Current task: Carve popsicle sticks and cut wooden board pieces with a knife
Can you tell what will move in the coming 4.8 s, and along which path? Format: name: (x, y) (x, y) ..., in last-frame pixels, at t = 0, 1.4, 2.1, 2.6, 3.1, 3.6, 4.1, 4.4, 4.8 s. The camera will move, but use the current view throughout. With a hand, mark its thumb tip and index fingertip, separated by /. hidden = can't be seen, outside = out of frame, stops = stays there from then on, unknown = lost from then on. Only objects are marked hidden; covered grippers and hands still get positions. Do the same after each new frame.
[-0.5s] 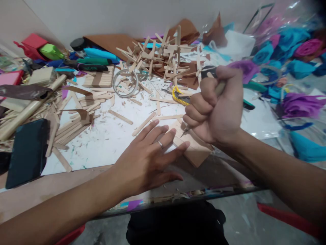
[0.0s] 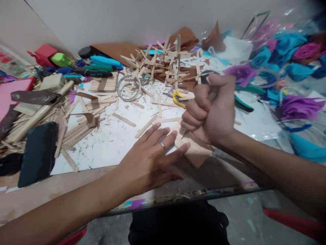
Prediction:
wooden-handled carving knife: (201, 111) (202, 106) (202, 108) (218, 95) (213, 100) (212, 103) (212, 105) (211, 112) (207, 117)
left hand: (181, 174)/(188, 146) (178, 174)/(190, 147) (180, 175)/(190, 147) (178, 171)/(189, 146) (169, 147)/(177, 137) (168, 145)/(176, 139) (170, 147)/(179, 138) (171, 149)/(181, 140) (177, 139)/(166, 149)
right hand: (214, 54)/(212, 110) (220, 49)/(215, 103) (234, 45)/(214, 108) (239, 34)/(231, 91) (255, 26)/(228, 96) (248, 29)/(227, 100) (255, 26)/(224, 108) (240, 43)/(220, 116) (237, 48)/(216, 127)

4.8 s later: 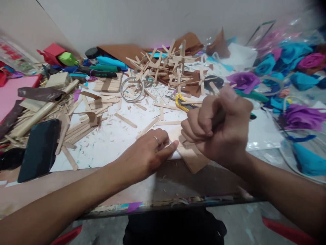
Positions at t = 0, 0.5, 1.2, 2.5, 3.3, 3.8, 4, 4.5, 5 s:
wooden-handled carving knife: (210, 125) (199, 132) (197, 139) (196, 141) (196, 120) (184, 123) (188, 120) (211, 117) (202, 117)
left hand: (178, 143)/(166, 152) (178, 143)/(166, 154) (179, 143)/(164, 154) (179, 143)/(166, 153) (169, 147)/(175, 146) (167, 140)/(162, 146) (167, 141)/(161, 149) (170, 140)/(168, 146) (167, 150)/(171, 157)
right hand: (243, 58)/(218, 134) (209, 75)/(210, 143) (197, 104)/(205, 148) (199, 108)/(206, 151) (198, 75)/(199, 96) (173, 106)/(182, 105) (185, 97)/(194, 94) (209, 77)/(226, 57) (208, 88)/(201, 89)

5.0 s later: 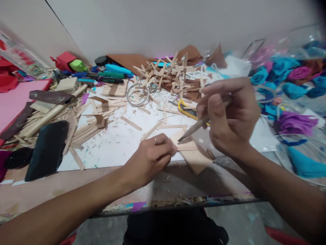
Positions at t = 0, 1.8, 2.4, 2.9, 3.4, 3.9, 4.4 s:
wooden-handled carving knife: (205, 120) (203, 146) (213, 140) (214, 128) (207, 125) (184, 125) (207, 124)
left hand: (171, 151)/(175, 157) (176, 155)/(178, 161) (178, 155)/(175, 164) (173, 153)/(170, 164) (174, 153)/(171, 164) (175, 155)/(176, 164) (178, 154)/(175, 161)
right hand: (210, 95)/(204, 96) (225, 136)/(209, 151) (231, 115)/(219, 147) (251, 69)/(225, 131) (226, 80)/(215, 132) (176, 87)/(188, 126) (248, 69)/(216, 125)

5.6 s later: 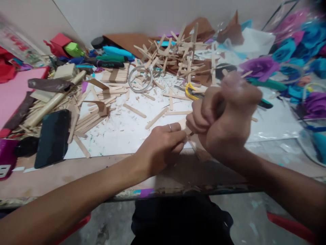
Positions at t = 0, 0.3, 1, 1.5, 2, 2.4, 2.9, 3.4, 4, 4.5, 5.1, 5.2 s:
wooden-handled carving knife: (211, 114) (261, 77) (251, 86) (243, 88) (239, 91) (235, 92) (234, 103) (215, 114) (304, 56) (245, 79) (188, 99) (187, 101)
wooden popsicle stick: (187, 137) (191, 132) (192, 128) (192, 133) (192, 127) (191, 127) (190, 132) (185, 133) (186, 117) (174, 118) (153, 103) (153, 102)
left hand: (183, 138)/(183, 148) (180, 138)/(182, 146) (184, 133)/(187, 135) (183, 137)/(186, 141) (183, 133)/(191, 133) (185, 134)/(191, 134) (184, 135)/(191, 138) (179, 136)/(184, 143) (181, 120)/(179, 119) (176, 107)/(171, 111) (155, 97)/(147, 90) (156, 98)/(149, 91)

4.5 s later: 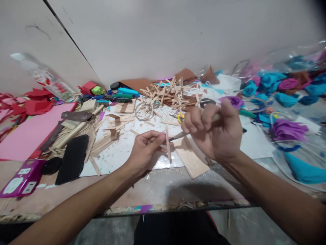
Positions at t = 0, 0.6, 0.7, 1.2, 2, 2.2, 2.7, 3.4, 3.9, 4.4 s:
wooden-handled carving knife: (199, 127) (177, 131) (177, 132) (177, 133) stops
wooden popsicle stick: (168, 144) (154, 132) (154, 132) (153, 129) (155, 130) stops
left hand: (169, 137)/(167, 138) (155, 129)/(150, 123) (155, 129)/(151, 124) (157, 130)/(156, 129) (160, 134)/(156, 135) (159, 134)/(157, 134) stops
right hand: (242, 85)/(211, 130) (172, 131)/(171, 132) (170, 133)/(169, 135) (170, 134)/(167, 136) (171, 136)/(174, 144) (171, 134)/(175, 144) (171, 137)/(181, 148) (170, 136)/(175, 147) (173, 135)/(172, 144) (172, 137)/(178, 147)

